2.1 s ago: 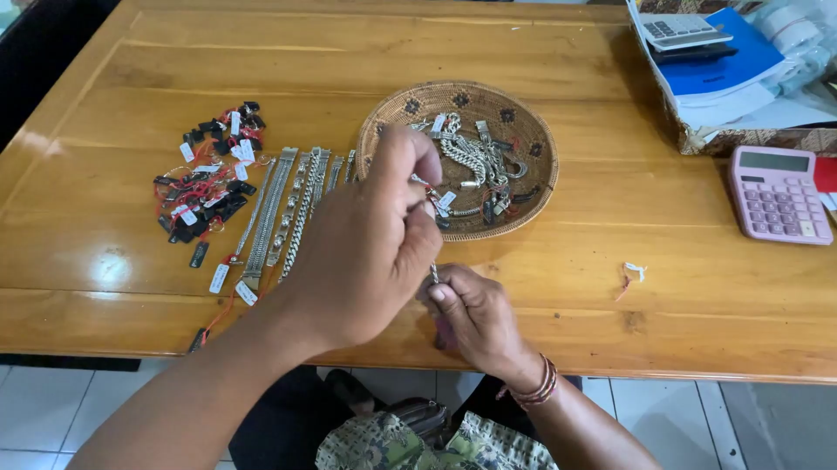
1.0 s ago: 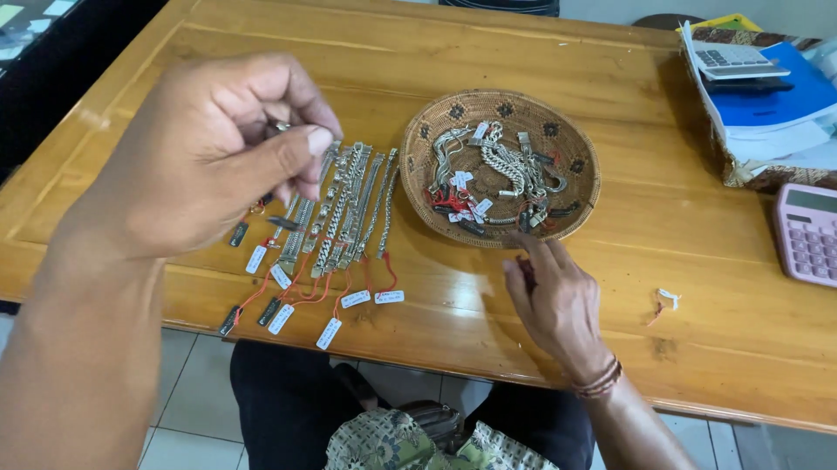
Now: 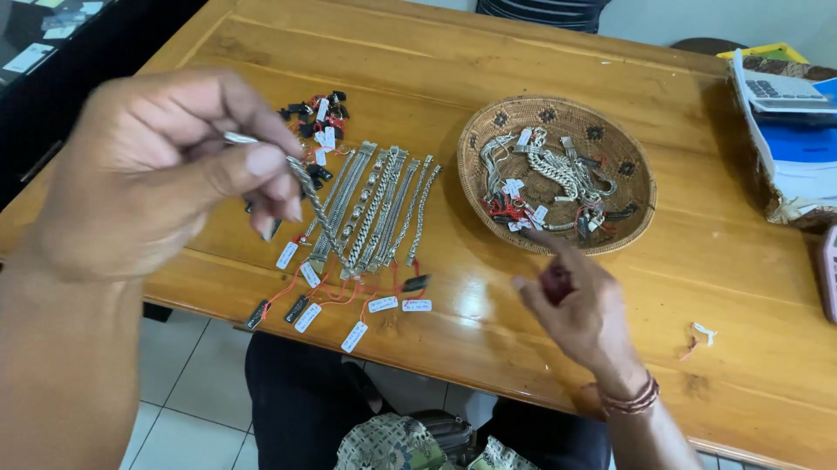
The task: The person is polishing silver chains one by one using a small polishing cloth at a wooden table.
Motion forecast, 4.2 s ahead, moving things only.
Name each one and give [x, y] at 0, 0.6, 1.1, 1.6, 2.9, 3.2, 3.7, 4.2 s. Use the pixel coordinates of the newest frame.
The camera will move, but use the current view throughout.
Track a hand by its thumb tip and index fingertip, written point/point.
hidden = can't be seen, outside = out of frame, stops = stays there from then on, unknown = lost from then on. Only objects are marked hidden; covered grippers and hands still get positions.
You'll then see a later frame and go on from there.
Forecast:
thin twisted silver chain: [309, 193] [315, 200] [327, 197] [305, 215] [324, 198] stops
round woven basket: [556, 176] [556, 176] [556, 176] [556, 176] [532, 236] stops
thick silver curb chain bracelet: [556, 163] [556, 163] [556, 163] [556, 163] [556, 163] [556, 163] [556, 163] [564, 218]
small maroon polishing cloth: [556, 281] [302, 323] [291, 278] [508, 308] [595, 349] [608, 353] stops
left hand: [285, 157]/[293, 153] [326, 125]/[332, 124] [353, 151]/[357, 149] [331, 179]/[339, 160] [492, 266]/[493, 252] [527, 244]/[538, 226] [524, 228]/[543, 224] [536, 200]/[543, 193]
right hand: [520, 282]/[531, 233] [274, 276]/[291, 310] [286, 250]/[280, 260] [501, 291]/[494, 267] [575, 337]/[585, 300] [587, 336]/[606, 301] [591, 336]/[602, 307] [594, 334]/[603, 305]

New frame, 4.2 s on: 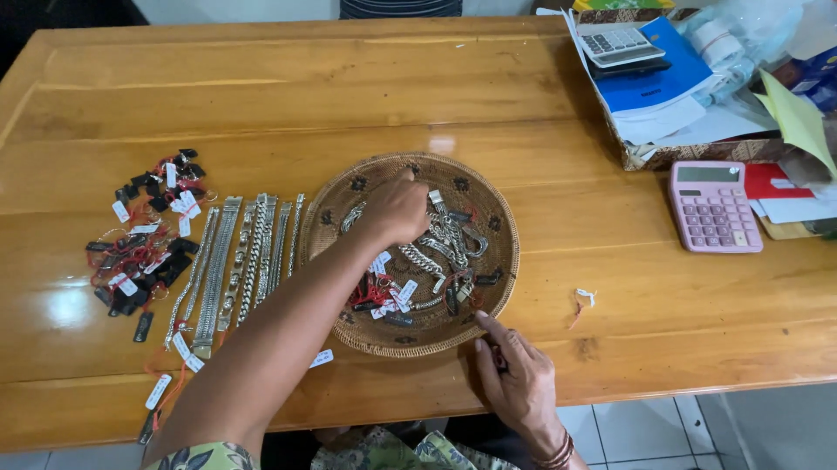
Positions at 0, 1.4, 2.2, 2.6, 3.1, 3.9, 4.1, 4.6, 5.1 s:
round woven basket: [408, 253] [408, 212] [399, 194] stops
thick silver curb chain bracelet: [429, 236] [402, 117] [417, 303] [430, 320] [436, 330] [444, 351] [443, 344] [426, 340] [442, 328]
small maroon polishing cloth: [498, 359] hidden hidden [443, 346] [463, 359] [500, 383] [501, 367] hidden hidden
left hand: [412, 215]/[420, 203] [393, 29]/[409, 27] [353, 317]/[365, 305] [426, 333]/[452, 325] [425, 324]/[418, 350] [437, 353]/[439, 355] [438, 357]/[440, 346] [431, 353]/[424, 344] [430, 348]/[427, 350]
right hand: [480, 343]/[481, 313] [458, 285]/[452, 277] [491, 300]/[475, 303] [445, 315]/[441, 297] [467, 317]/[474, 327] [492, 342]/[500, 375] [489, 317]/[479, 350] [444, 351]/[469, 363] [478, 330]/[464, 303]

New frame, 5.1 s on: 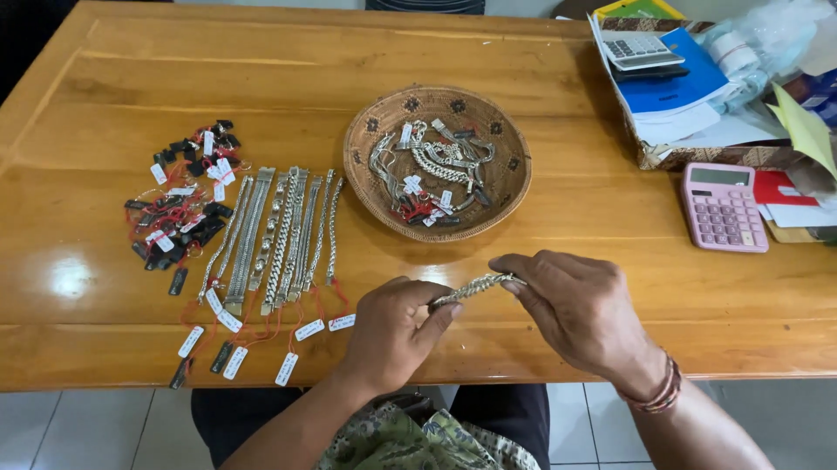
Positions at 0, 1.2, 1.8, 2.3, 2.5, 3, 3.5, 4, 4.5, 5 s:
thick silver curb chain bracelet: [473, 286] [462, 293] [454, 289] [454, 289] [452, 286] [445, 287] [465, 283] [453, 280] [452, 278] [461, 277]
small maroon polishing cloth: hidden hidden hidden [496, 280] [429, 291] [442, 273] [423, 283] [466, 268] [431, 279] [407, 292]
left hand: [458, 307]/[453, 312] [413, 306]/[416, 298] [393, 231]/[381, 226] [388, 324]/[386, 307] [415, 341]/[400, 298] [419, 327]/[403, 288] [430, 346]/[409, 301] [426, 344]/[406, 298] stops
right hand: [510, 286]/[497, 262] [525, 273]/[521, 277] [503, 225]/[502, 202] [511, 276]/[506, 255] [440, 289]/[432, 285] [446, 277]/[441, 264] [433, 293]/[422, 280] [474, 273]/[476, 275] [436, 280]/[427, 281] [413, 299]/[410, 292]

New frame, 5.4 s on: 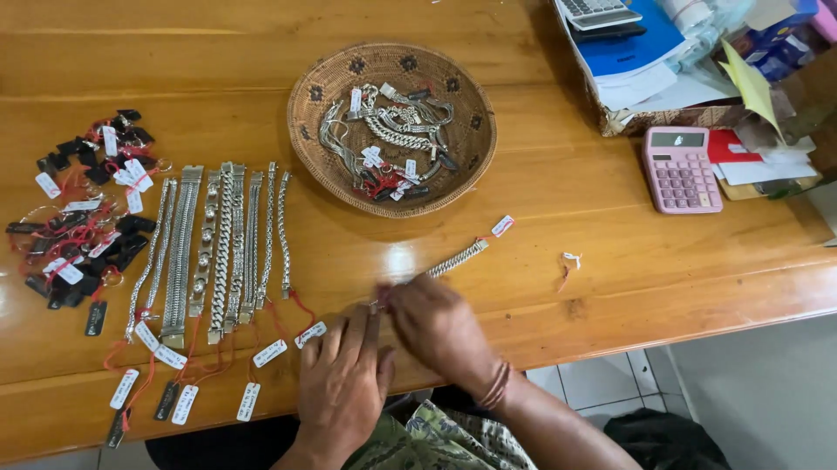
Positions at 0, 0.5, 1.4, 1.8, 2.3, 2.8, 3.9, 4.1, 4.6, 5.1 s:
thick silver curb chain bracelet: [433, 273] [432, 272] [432, 275] [430, 290] [415, 286] [413, 283] [423, 279] [426, 278] [422, 286] [416, 282]
small maroon polishing cloth: [383, 295] [388, 292] [365, 307] [436, 262] [428, 282] [432, 280] [462, 258] [491, 244] [478, 253] [480, 263]
left hand: [393, 351]/[374, 309] [388, 350]/[374, 311] [388, 351]/[372, 313] [386, 343]/[376, 316] [370, 330]/[371, 319] [369, 327]/[367, 325] [368, 329]/[365, 321] [366, 325]/[365, 313] [366, 313]/[368, 308] [360, 316]/[362, 311]
right hand: [388, 298]/[400, 311] [386, 298]/[395, 303] [354, 307]/[372, 311] [448, 260]/[443, 255] [425, 288]/[430, 289] [424, 281]/[433, 281] [461, 260]/[470, 265] [501, 252]/[494, 247] [481, 256]/[489, 255] [487, 254]/[467, 250]

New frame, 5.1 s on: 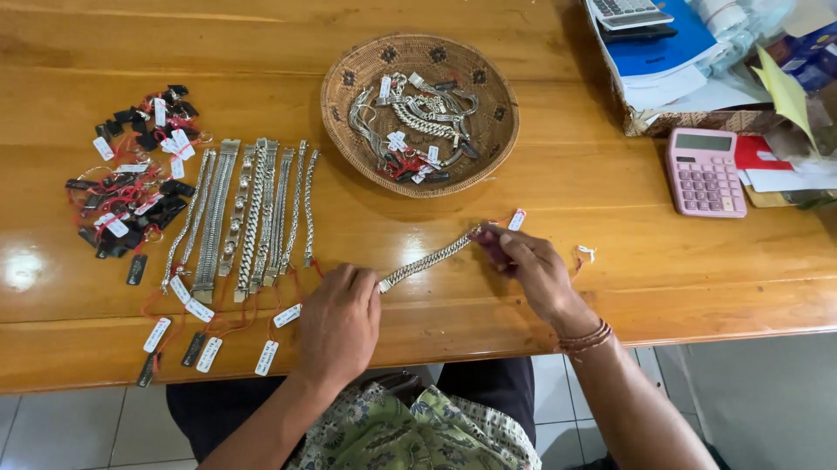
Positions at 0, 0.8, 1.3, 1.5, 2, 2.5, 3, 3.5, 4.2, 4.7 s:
small maroon polishing cloth: [494, 245] [438, 286] [430, 302] [436, 308] [398, 286] [388, 279] [419, 262] [383, 271] [406, 265] [448, 246]
left hand: [376, 285]/[378, 282] [418, 281]/[426, 288] [422, 300]/[427, 304] [414, 305]/[414, 303] [392, 297]/[380, 280] [387, 293]/[383, 293] [385, 291]/[380, 293] stops
right hand: [502, 237]/[482, 233] [452, 286]/[438, 287] [435, 301]/[429, 295] [447, 303]/[441, 302] [395, 284]/[396, 267] [390, 281]/[386, 274] [422, 262]/[417, 259] [386, 281]/[382, 281] [405, 268]/[402, 268] [450, 246]/[445, 242]

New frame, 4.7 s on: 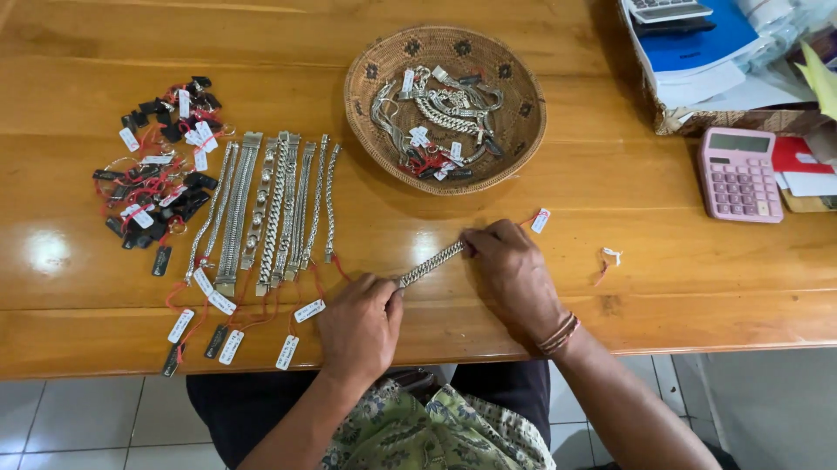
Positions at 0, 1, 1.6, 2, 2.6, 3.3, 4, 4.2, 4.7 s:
thick silver curb chain bracelet: [447, 253] [452, 255] [458, 252] [460, 252] [448, 253] [468, 242] [450, 258] [456, 250] [447, 258]
small maroon polishing cloth: [468, 247] [454, 253] [499, 240] [498, 231] [440, 269] [468, 257] [494, 246] [429, 264] [469, 243]
left hand: [399, 293]/[395, 297] [422, 304]/[426, 267] [426, 304]/[425, 269] [424, 300]/[425, 271] [426, 308]/[423, 272] [463, 287]/[459, 257] [425, 287]/[418, 267] [422, 284]/[416, 280] [420, 284]/[415, 282]
right hand: [470, 247]/[464, 242] [461, 250]/[454, 253] [498, 236]/[494, 227] [510, 230]/[496, 234] [439, 268]/[440, 258] [491, 234]/[498, 234] [499, 238]/[485, 238] [430, 272]/[424, 268] [475, 245]/[465, 237]

